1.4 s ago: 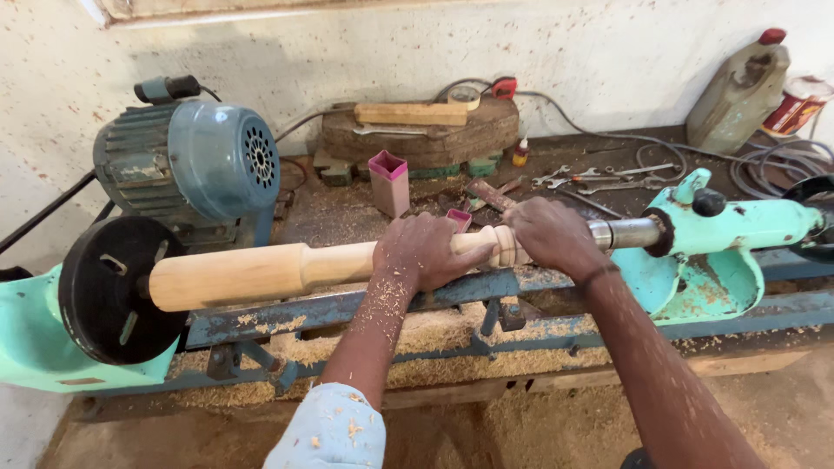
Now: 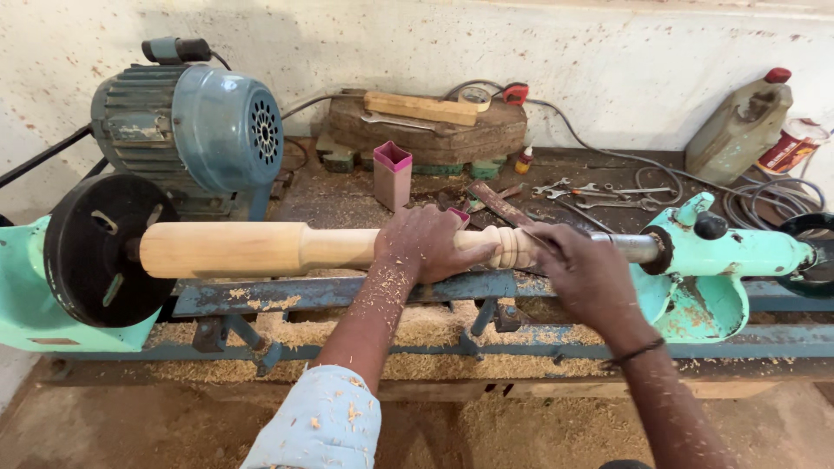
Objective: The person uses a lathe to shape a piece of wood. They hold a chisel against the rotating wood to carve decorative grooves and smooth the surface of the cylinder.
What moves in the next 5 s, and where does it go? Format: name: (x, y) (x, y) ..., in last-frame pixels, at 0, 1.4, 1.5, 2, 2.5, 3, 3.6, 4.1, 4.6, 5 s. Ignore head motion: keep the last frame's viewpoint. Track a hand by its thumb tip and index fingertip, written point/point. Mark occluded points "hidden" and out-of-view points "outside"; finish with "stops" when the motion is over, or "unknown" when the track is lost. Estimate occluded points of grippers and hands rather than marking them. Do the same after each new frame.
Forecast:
turned wooden spindle: (354, 249) (354, 247) (356, 248) (354, 249) (343, 259) (343, 252) (343, 251) (338, 247) (339, 248) (350, 243)
left hand: (499, 251)/(452, 237) (495, 248)/(447, 237) (497, 248)/(446, 240) (503, 237)/(441, 245) (493, 230)/(441, 247) (490, 222)/(445, 244) (492, 221)/(445, 249) (488, 217)/(443, 238) (487, 215)/(450, 224) (486, 228)/(439, 248)
right hand: (547, 239)/(544, 222) (547, 247)/(537, 230) (529, 224)/(522, 226) (532, 232)/(525, 215) (520, 233)/(523, 235) (532, 232)/(520, 219) (520, 224)/(529, 250) (516, 214)/(515, 214) (521, 230)/(506, 205) (539, 266)/(531, 239)

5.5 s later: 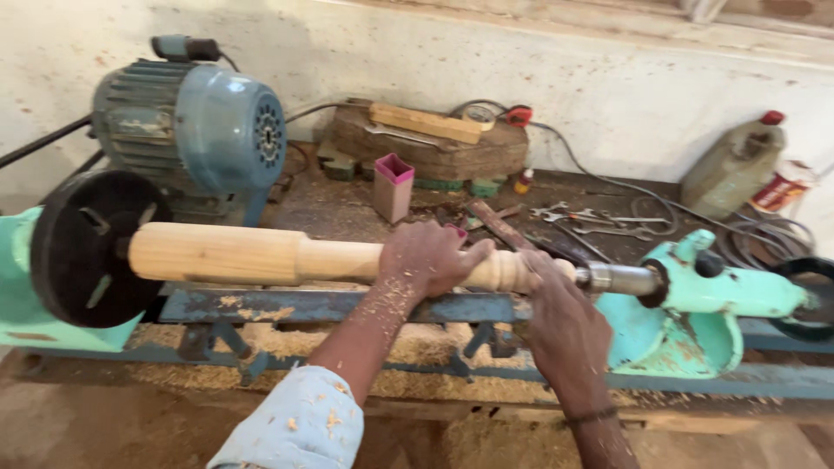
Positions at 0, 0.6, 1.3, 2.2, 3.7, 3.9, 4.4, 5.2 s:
left hand: (492, 245)/(449, 257) (480, 254)/(441, 264) (485, 240)/(434, 266) (479, 240)/(429, 257) (485, 238)/(437, 243) (486, 245)/(438, 242) (486, 243)/(438, 256) (484, 237)/(435, 263)
right hand: (536, 278)/(527, 257) (526, 277)/(515, 270) (523, 252)/(528, 266) (510, 234)/(517, 258) (529, 280)/(528, 244) (539, 298)/(538, 261) (537, 277)/(531, 257) (532, 281)/(531, 258)

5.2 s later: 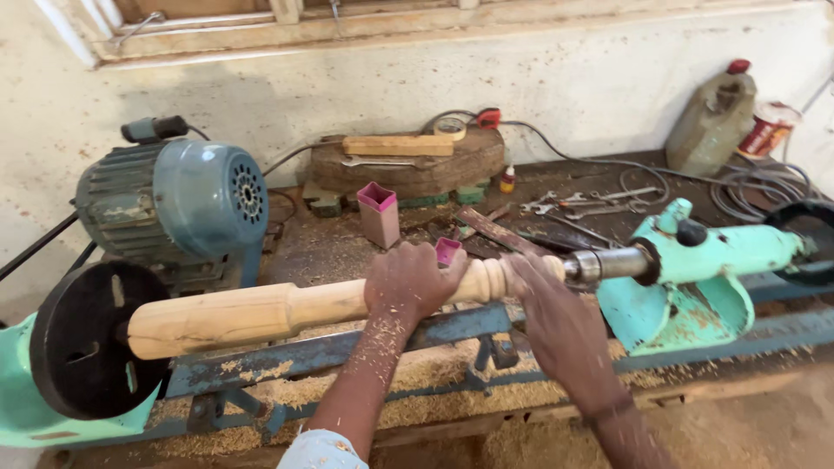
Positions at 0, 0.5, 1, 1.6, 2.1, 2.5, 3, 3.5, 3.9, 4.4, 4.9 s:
piece of sandpaper: (519, 271) (518, 273) (518, 274) (512, 276) (519, 267) (524, 261) (530, 254) (527, 269) (520, 269) (518, 266) hidden
left hand: (464, 251)/(426, 286) (463, 251)/(427, 284) (460, 254)/(425, 278) (455, 255)/(420, 279) (464, 252)/(426, 272) (462, 252)/(420, 268) (460, 247)/(426, 275) (462, 247)/(420, 270) (462, 248)/(423, 279) (463, 247)/(421, 273) (457, 246)/(419, 281)
right hand: (519, 283)/(516, 259) (516, 282)/(510, 256) (520, 288)/(512, 264) (516, 299)/(510, 266) (519, 267)/(516, 272) (508, 256)/(503, 249) (534, 274)/(526, 250) (527, 300)/(525, 265) (521, 287)/(516, 257) (521, 279)/(513, 259) (503, 248)/(504, 265)

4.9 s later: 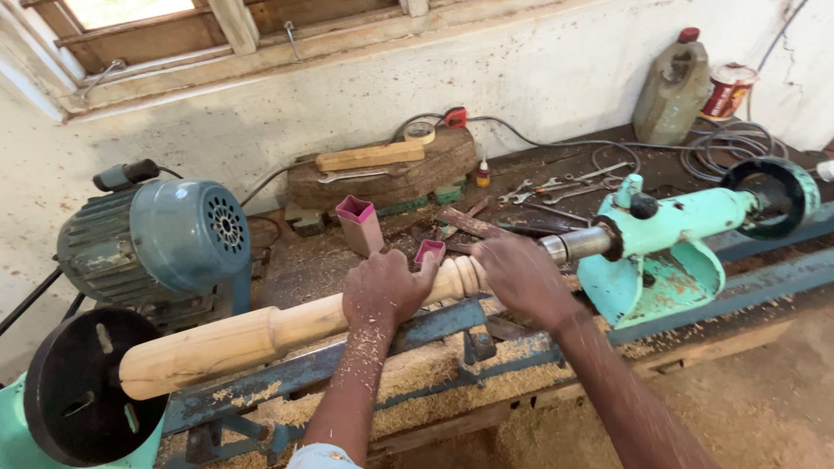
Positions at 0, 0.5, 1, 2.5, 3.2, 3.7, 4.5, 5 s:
piece of sandpaper: hidden hidden hidden (502, 261) (574, 253) hidden hidden (522, 257)
right hand: (475, 246)/(482, 262) (479, 242)/(499, 267) (475, 242)/(498, 269) (511, 286)/(498, 257) (586, 259)/(565, 239) (520, 248)/(521, 252) (535, 270)/(517, 243) (536, 292)/(517, 260)

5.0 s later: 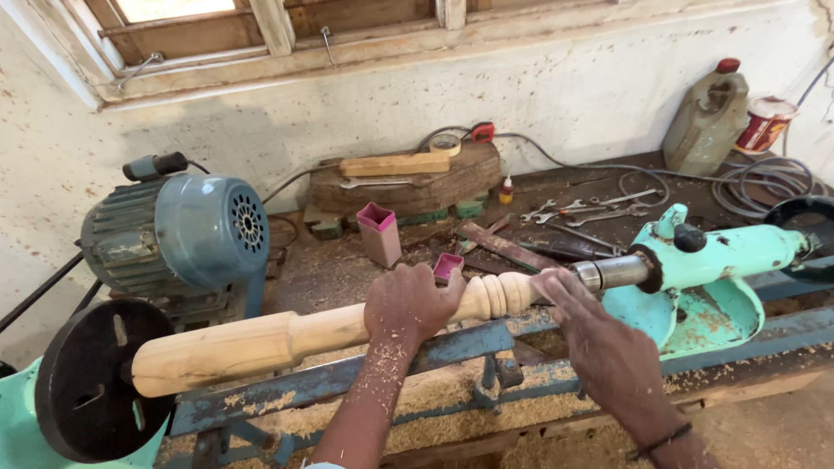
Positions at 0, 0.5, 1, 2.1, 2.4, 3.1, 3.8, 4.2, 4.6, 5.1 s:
turned wooden spindle: (345, 326) (348, 324) (342, 323) (358, 321) (357, 322) (367, 321) (364, 321) (354, 323) (354, 322) (334, 329)
piece of sandpaper: (553, 283) (557, 279) hidden hidden (536, 269) (540, 270) (562, 273) hidden hidden hidden
right hand: (565, 322)/(546, 285) (567, 308)/(549, 269) (544, 281)/(537, 261) (543, 268)/(552, 276) (533, 265)/(554, 284) (539, 264)/(528, 270) (560, 282)/(560, 280) (554, 284)/(550, 271) (564, 301)/(548, 283) (557, 292)/(541, 258)

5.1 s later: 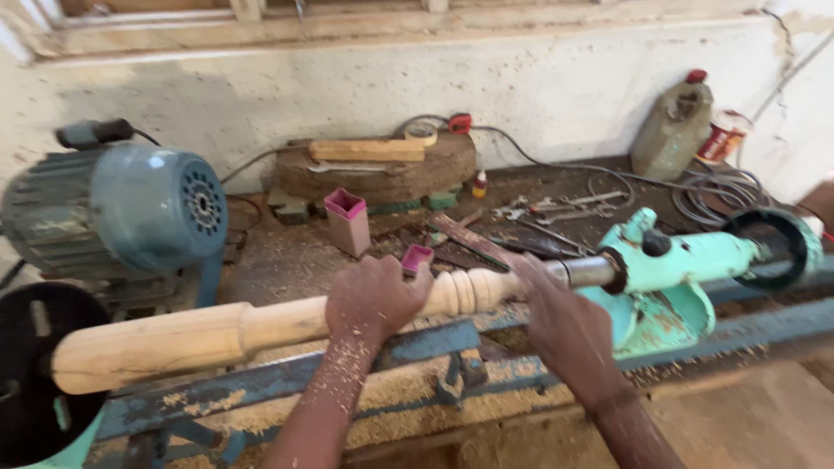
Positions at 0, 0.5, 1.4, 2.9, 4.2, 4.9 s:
turned wooden spindle: (297, 320) (299, 323) (357, 317) (342, 311) (314, 319) (317, 318)
piece of sandpaper: hidden (574, 268) (556, 205) (541, 208) (494, 269) hidden
left hand: (424, 266)/(390, 302) (424, 266)/(388, 297) (542, 295)/(506, 260) (405, 323)/(350, 316) (443, 321)/(374, 313) (448, 313)/(385, 304)
right hand: (527, 288)/(513, 253) (589, 292)/(562, 271) (558, 210)/(562, 220) (549, 205)/(547, 220) (511, 287)/(492, 259) (496, 281)/(488, 262)

